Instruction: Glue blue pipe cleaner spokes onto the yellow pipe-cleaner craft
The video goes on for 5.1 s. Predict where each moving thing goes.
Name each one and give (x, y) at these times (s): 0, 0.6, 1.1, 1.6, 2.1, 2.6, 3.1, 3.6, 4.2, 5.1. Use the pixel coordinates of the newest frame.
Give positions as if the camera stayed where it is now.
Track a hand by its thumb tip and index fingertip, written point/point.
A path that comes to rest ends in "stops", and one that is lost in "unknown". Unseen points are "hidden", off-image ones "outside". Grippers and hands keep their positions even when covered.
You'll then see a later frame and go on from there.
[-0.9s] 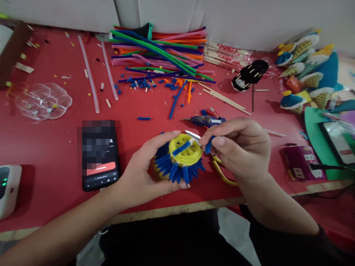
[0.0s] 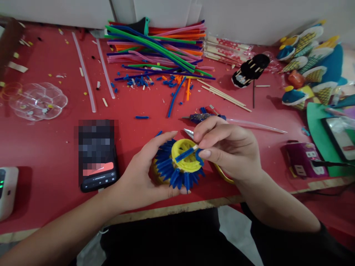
yellow and blue pipe-cleaner pavilion craft: (179, 163) (178, 161) (179, 160) (180, 162) (180, 162) (180, 162) (179, 158) (179, 158) (183, 168) (186, 171)
short blue pipe cleaner piece: (199, 157) (199, 156) (198, 155) (198, 158) (198, 158) (199, 161) (197, 159) (199, 163) (202, 167) (203, 168)
left hand: (184, 193)/(177, 134) (188, 193)/(179, 135) (189, 192)/(181, 137) (188, 190)/(189, 142) (188, 190)/(190, 141) (186, 186)/(189, 140) (176, 171)/(184, 140) (176, 173)/(182, 141) (189, 193)/(193, 144) (186, 201)/(181, 148)
right hand: (195, 155)/(199, 152) (195, 154)/(200, 151) (194, 155)/(199, 153) (193, 159)/(198, 162) (192, 160)/(198, 161) (196, 162)/(200, 160) (194, 159)/(198, 166) (195, 158)/(198, 163) (224, 158)/(208, 155) (197, 170)/(191, 164)

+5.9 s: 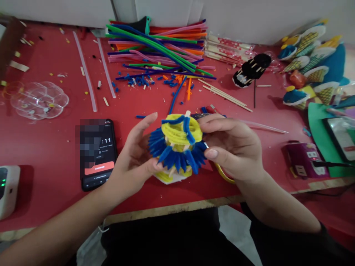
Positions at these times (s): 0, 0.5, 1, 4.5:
yellow and blue pipe-cleaner pavilion craft: (176, 146) (167, 145) (155, 142) (150, 139)
blue hot glue gun: (203, 116) (203, 116) (221, 118) (232, 174)
short blue pipe cleaner piece: (189, 131) (166, 126) hidden (144, 152)
left hand: (166, 165)/(163, 117) (176, 172)/(157, 124) (149, 158)/(155, 130) (172, 166)/(134, 119)
right hand: (201, 156)/(197, 135) (223, 124)/(220, 130) (220, 135)/(236, 136) (210, 158)/(212, 167)

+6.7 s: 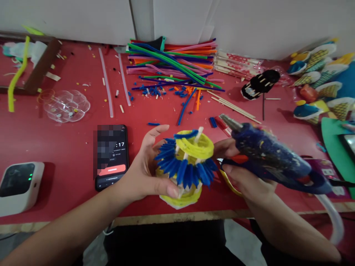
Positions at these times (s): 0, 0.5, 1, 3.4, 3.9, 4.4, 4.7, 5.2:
yellow and blue pipe-cleaner pavilion craft: (186, 164) (186, 153) (180, 155) (165, 145) (161, 141) (148, 133) (147, 133) (137, 129)
blue hot glue gun: hidden hidden (259, 177) (249, 180) (249, 172) (245, 121) (218, 127) (216, 128)
short blue pipe cleaner piece: hidden hidden (194, 137) (179, 129) (172, 123) (147, 109) (145, 108) hidden
left hand: (181, 199)/(171, 130) (179, 172)/(184, 151) (197, 190)/(185, 159) (173, 158)/(154, 132) (178, 157)/(151, 136) (169, 147)/(153, 134) (169, 148)/(150, 129) (164, 141)/(140, 115)

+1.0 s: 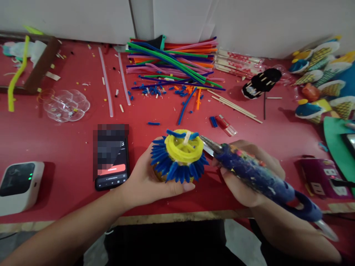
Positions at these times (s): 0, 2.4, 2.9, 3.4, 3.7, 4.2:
yellow and blue pipe-cleaner pavilion craft: (180, 155) (164, 145) (161, 141) (148, 132) (146, 133) (136, 128)
blue hot glue gun: (260, 177) (249, 181) (249, 172) (246, 121) (218, 127) (217, 127)
short blue pipe cleaner piece: (194, 137) (179, 129) (172, 123) (147, 108) (144, 107) hidden
left hand: (197, 190)/(185, 159) (173, 158)/(154, 132) (178, 156)/(150, 135) (169, 147)/(153, 133) (169, 147)/(150, 129) (163, 140)/(139, 114)
right hand: (220, 162)/(225, 171) (228, 177)/(227, 176) (221, 169)/(227, 169) (228, 127)/(233, 140) (218, 123)/(230, 143) (184, 158)/(181, 151)

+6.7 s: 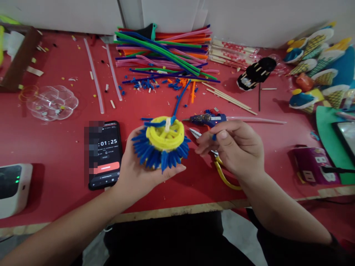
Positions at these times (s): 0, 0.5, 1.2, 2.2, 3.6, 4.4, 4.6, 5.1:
yellow and blue pipe-cleaner pavilion craft: (162, 143) (171, 147) (182, 153) (185, 155) (186, 156) (186, 157) (186, 157) (182, 152)
short blue pipe cleaner piece: (173, 120) (182, 127) (193, 135) (199, 142) (201, 145) (201, 145) (201, 145) (199, 143)
short blue pipe cleaner piece: (215, 137) (228, 132) (214, 160) (207, 159) (205, 161) (205, 162) (205, 162) (199, 161)
right hand: (217, 133)/(211, 134) (228, 133)/(223, 123) (217, 164)/(218, 167) (208, 155)/(210, 159) (210, 152)/(209, 157) (211, 150)/(209, 159) (210, 151)/(210, 158) (204, 157)/(208, 157)

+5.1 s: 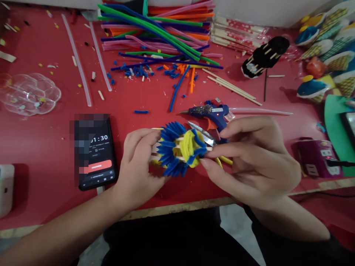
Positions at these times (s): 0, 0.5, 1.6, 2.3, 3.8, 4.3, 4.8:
yellow and blue pipe-cleaner pavilion craft: (179, 149) (180, 150) (177, 148) (73, 81) (151, 143) (157, 146) (165, 152)
short blue pipe cleaner piece: (197, 139) (198, 139) (192, 135) hidden (163, 127) (176, 138) (186, 146)
short blue pipe cleaner piece: (197, 160) (198, 159) (199, 154) hidden (148, 157) (168, 161) (177, 169)
short blue pipe cleaner piece: hidden hidden hidden (179, 142) hidden (204, 141) (212, 145)
left hand: (172, 162)/(168, 140) (170, 162)/(168, 140) (174, 163)/(171, 138) (119, 116)/(97, 72) (139, 117)/(164, 132) (147, 121)/(156, 125) (161, 137)/(157, 132)
right hand: (203, 156)/(207, 156) (205, 152)/(207, 158) (206, 156)/(215, 154) (230, 127)/(221, 142) (185, 146)/(185, 151) (195, 143)/(196, 131) (202, 146)/(208, 145)

